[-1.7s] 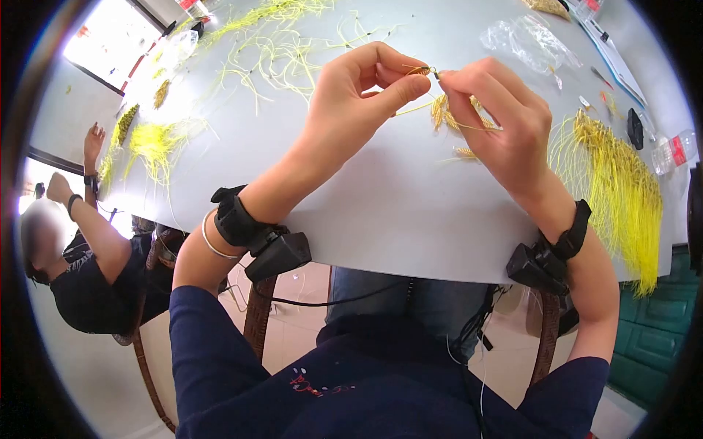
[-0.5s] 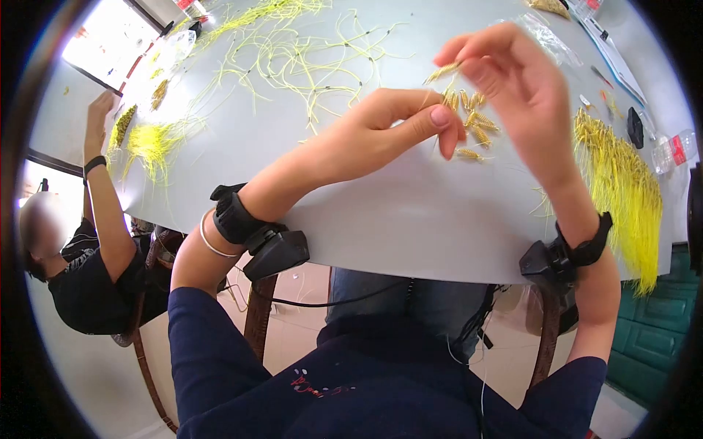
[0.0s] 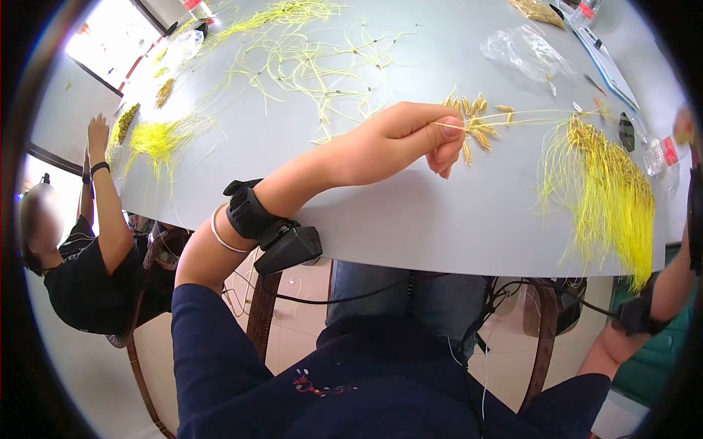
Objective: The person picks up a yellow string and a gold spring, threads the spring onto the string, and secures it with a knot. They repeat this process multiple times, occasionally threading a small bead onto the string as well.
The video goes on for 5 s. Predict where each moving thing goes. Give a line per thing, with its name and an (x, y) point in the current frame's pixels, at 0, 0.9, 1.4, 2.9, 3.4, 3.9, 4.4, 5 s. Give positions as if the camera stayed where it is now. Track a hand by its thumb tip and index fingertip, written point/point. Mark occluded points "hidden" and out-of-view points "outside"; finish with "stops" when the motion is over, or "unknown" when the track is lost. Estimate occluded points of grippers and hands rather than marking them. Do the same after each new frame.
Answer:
yellow string with bead: hidden hidden hidden hidden (487, 73) (481, 84) (465, 87) (445, 92)
left hand: (465, 117)/(433, 158) (458, 130)/(444, 163) (394, 51)/(409, 76) (376, 22)/(381, 44) (417, 76)/(422, 65) (434, 115)/(439, 112) (444, 122)/(440, 136) (421, 77)/(424, 78)

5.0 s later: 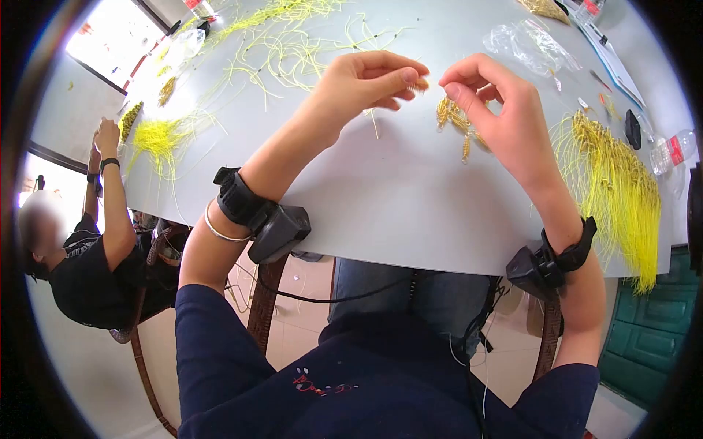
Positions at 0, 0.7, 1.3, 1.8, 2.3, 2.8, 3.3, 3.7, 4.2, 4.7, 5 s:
yellow string with bead: (442, 85) (444, 84) (436, 91) (428, 83) (432, 88) (425, 81) (424, 73) (432, 60) (438, 53) (427, 63) (426, 59)
gold spring: (421, 83) (421, 71) (432, 92) (436, 117) (436, 114) (435, 106) (418, 63) (432, 85) (441, 82) (433, 102) (430, 102)
left hand: (417, 70)/(421, 71) (409, 65)/(414, 65) (429, 98)/(428, 90) (428, 87)/(417, 66) (431, 90)/(418, 66) (425, 96)/(421, 86) (383, 45)/(410, 31) (428, 71)/(434, 43) (442, 96)/(430, 36) (428, 76)/(424, 29) (420, 78)/(429, 33)
right hand: (453, 86)/(452, 84) (451, 85)/(452, 82) (442, 92)/(443, 86) (436, 93)/(437, 102) (439, 94)/(441, 106) (444, 88)/(444, 99) (439, 91)/(440, 94) (438, 100)/(443, 107) (453, 87)/(455, 97) (441, 101)/(450, 110) (438, 105)/(447, 110)

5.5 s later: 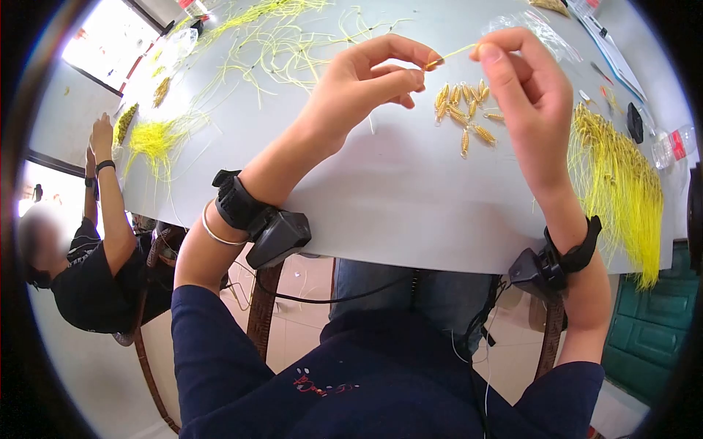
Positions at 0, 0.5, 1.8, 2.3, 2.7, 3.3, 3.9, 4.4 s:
yellow string with bead: (457, 52) (463, 60) (411, 97) (473, 55) (471, 61) (472, 70) (366, 100) (438, 65)
gold spring: (433, 65) (436, 87) hidden hidden hidden hidden hidden hidden
left hand: (416, 74)/(425, 58) (438, 103)/(450, 81) (427, 80)/(422, 82) (438, 83)/(443, 72) (446, 107)/(451, 99) (435, 99)/(426, 96) (431, 97)/(420, 97) (438, 76)/(420, 71)
right hand: (486, 53)/(481, 61) (487, 49)/(483, 56) (441, 82)/(432, 79) (563, 24)/(549, 25) (531, 29)/(517, 29) (533, 30)/(516, 32) (441, 87)/(439, 84) (474, 63)/(450, 71)

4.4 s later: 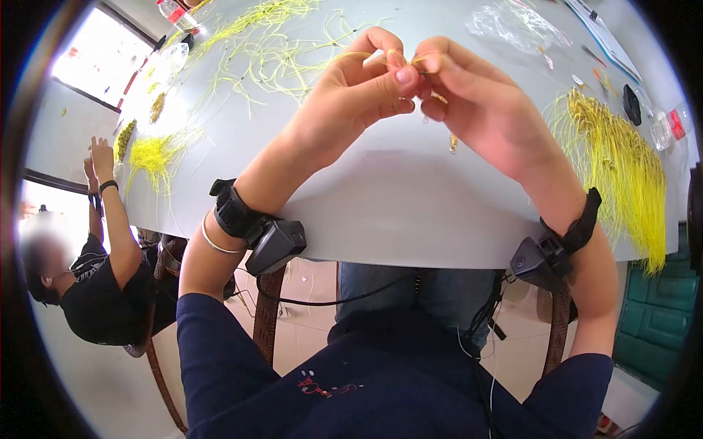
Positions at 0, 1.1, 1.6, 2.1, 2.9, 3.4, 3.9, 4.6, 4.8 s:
yellow string with bead: (411, 61) (474, 84) (427, 86) (446, 67) (508, 98) (444, 125) hidden hidden hidden
gold spring: hidden hidden hidden hidden (430, 88) (452, 221) hidden hidden hidden
yellow string with bead: hidden hidden hidden hidden hidden hidden hidden (379, 90) (387, 107)
left hand: (413, 73)/(395, 69) (443, 119)/(430, 167) (421, 99)/(433, 89) (408, 69)/(415, 92) (418, 78)/(408, 68) (440, 233)/(466, 215) outside outside/(284, 2) (211, 6)/(232, 6)
right hand: (446, 55)/(423, 66) outside (439, 78)/(434, 63) (443, 80)/(448, 76) (425, 48)/(435, 48) (434, 72)/(438, 65) (424, 72)/(427, 70) (408, 128)/(394, 117) (414, 146)/(404, 144)

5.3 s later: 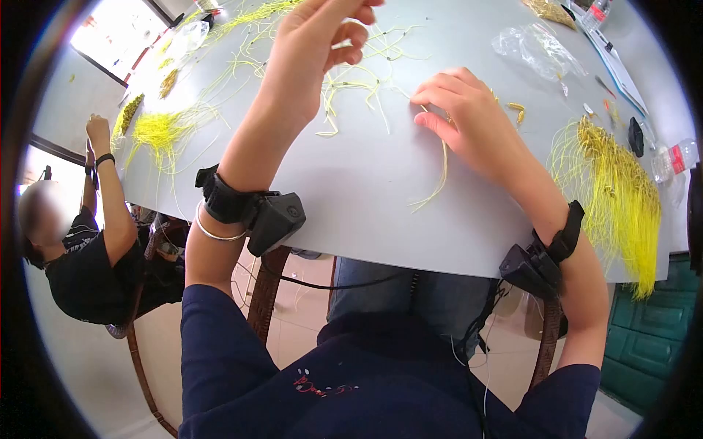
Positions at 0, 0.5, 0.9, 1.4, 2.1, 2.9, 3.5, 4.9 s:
gold spring: hidden (412, 19) (426, 42) (418, 42) (424, 44) (423, 45) (435, 52) (446, 70)
yellow string with bead: (444, 154) (433, 148) hidden hidden hidden (483, 166) (463, 113) (454, 70)
left hand: outside/(371, 5) (412, 28)/(415, 52) (424, 46)/(423, 70) (420, 43)/(420, 61) (424, 47)/(424, 66) (427, 50)/(424, 69) (430, 52)/(433, 81) (443, 66)/(438, 97)
right hand: (426, 114)/(425, 101) (425, 115)/(432, 108) (429, 118)/(431, 112) (442, 108)/(458, 101) (470, 108)/(466, 98) (494, 97)/(485, 93) (461, 83)/(461, 56) (465, 80)/(467, 61)

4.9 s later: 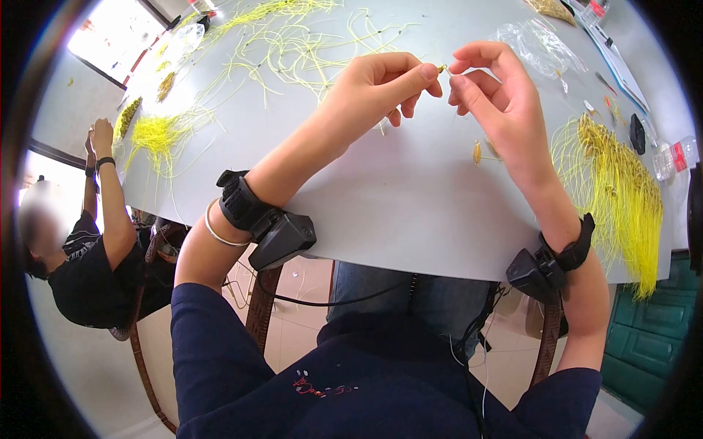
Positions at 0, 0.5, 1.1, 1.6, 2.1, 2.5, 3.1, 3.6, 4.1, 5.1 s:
gold spring: (440, 69) (429, 85) (439, 102) (442, 108) (447, 107) (455, 101) (452, 99) (454, 99) (455, 104) (454, 120)
yellow string with bead: (448, 69) (420, 112) (385, 153) (387, 158) (392, 155) (401, 152) (400, 149) (407, 156) (415, 156) (461, 78)
left hand: (436, 65)/(432, 97) (441, 86)/(429, 85) (435, 85)/(427, 85) (435, 81)/(428, 83) (435, 82)/(428, 88) (441, 94)/(431, 93) (432, 76)/(431, 78) (434, 71)/(428, 79) (433, 74)/(434, 69) (452, 94)/(459, 63)
right hand: (460, 79)/(462, 59) (446, 89)/(446, 88) (449, 83)/(448, 94) (449, 82)/(444, 94) (452, 83)/(453, 95) (462, 77)/(460, 87) (460, 73)/(458, 83) (470, 66)/(463, 77) (473, 66)/(466, 76) (484, 75)/(477, 65)

